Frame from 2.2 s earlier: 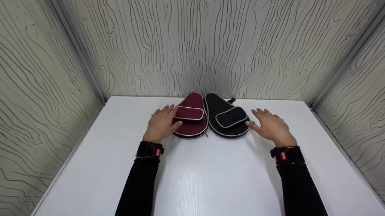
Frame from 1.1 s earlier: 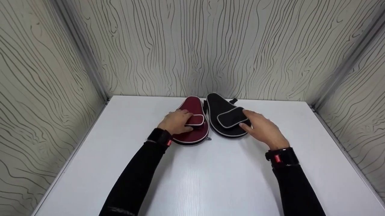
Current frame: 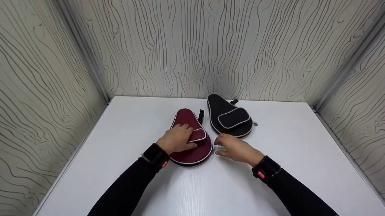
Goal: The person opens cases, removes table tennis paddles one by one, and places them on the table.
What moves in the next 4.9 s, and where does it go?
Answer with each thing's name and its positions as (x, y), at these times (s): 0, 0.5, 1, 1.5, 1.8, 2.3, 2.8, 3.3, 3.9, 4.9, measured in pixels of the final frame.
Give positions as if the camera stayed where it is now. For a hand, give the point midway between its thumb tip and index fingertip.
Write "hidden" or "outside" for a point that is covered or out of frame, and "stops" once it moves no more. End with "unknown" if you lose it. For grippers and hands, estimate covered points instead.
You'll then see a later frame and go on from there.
burgundy paddle case: (189, 139) (190, 141) (190, 141) (188, 138) (188, 135) (188, 134) (186, 137) (185, 144) (189, 148) (189, 148)
left hand: (198, 143) (196, 146) (197, 146) (195, 142) (194, 139) (194, 138) (193, 141) (194, 148) (195, 145) (202, 154)
right hand: (221, 155) (220, 156) (221, 160) (219, 155) (216, 158) (211, 163) (217, 158) (222, 151) (225, 146) (226, 147)

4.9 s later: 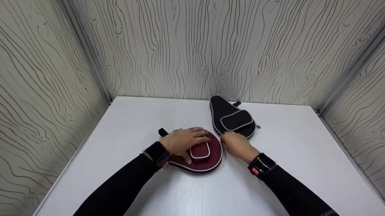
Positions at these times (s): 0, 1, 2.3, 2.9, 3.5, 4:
burgundy paddle case: (191, 150) (187, 143) (185, 138) (184, 140) (183, 147) (188, 150)
left hand: (205, 156) (202, 146) (199, 138) (196, 137) (192, 143) (195, 148)
right hand: (228, 150) (225, 153) (209, 160) (212, 156) (216, 150) (218, 146)

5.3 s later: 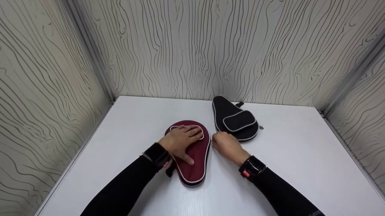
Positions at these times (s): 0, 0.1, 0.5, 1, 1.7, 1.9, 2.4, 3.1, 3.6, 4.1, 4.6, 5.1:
burgundy paddle case: (189, 150) (189, 150) (188, 145) (186, 141) (182, 133) (182, 132) (182, 133) (180, 133) (178, 136) stops
left hand: (203, 153) (203, 153) (202, 148) (201, 143) (198, 135) (198, 134) (198, 134) (194, 136) (191, 141) (193, 142) stops
right hand: (219, 147) (218, 148) (217, 150) (215, 151) (215, 152) (215, 154) (212, 163) (218, 158) (221, 154) (220, 157) (216, 162) (207, 165)

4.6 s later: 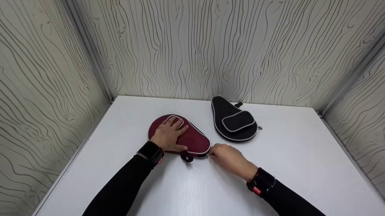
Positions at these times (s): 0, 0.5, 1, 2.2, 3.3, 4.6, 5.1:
burgundy paddle case: (177, 136) (177, 136) (179, 136) (190, 143) (187, 138) (161, 121) (156, 121)
left hand: (193, 142) (193, 142) (193, 144) (200, 156) (188, 148) (155, 133) (160, 130)
right hand: (215, 163) (207, 166) (211, 160) (223, 154) (211, 163) (194, 145) (192, 142)

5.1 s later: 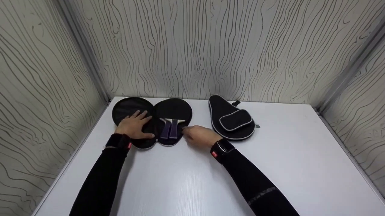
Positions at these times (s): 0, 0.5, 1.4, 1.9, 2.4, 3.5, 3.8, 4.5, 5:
black and red table tennis paddle: (175, 115) (175, 115) (175, 113) (174, 111) (180, 105) (189, 97) (196, 95) (216, 94) (230, 96)
right hand: (190, 142) (187, 137) (175, 134) (181, 136) (190, 119) (204, 110) (211, 110) (234, 110) (248, 112)

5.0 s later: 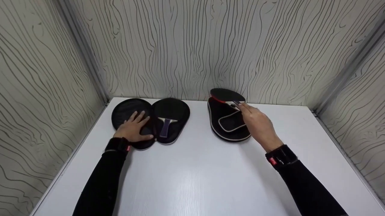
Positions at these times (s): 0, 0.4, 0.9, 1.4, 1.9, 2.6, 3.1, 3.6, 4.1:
black and red table tennis paddle: (229, 98) (240, 97) (255, 100) (269, 103) (283, 105) (296, 112) (299, 111) (298, 115) (299, 118)
right hand: (247, 114) (257, 115) (272, 116) (285, 120) (299, 121) (311, 128) (313, 130) (310, 135) (311, 141)

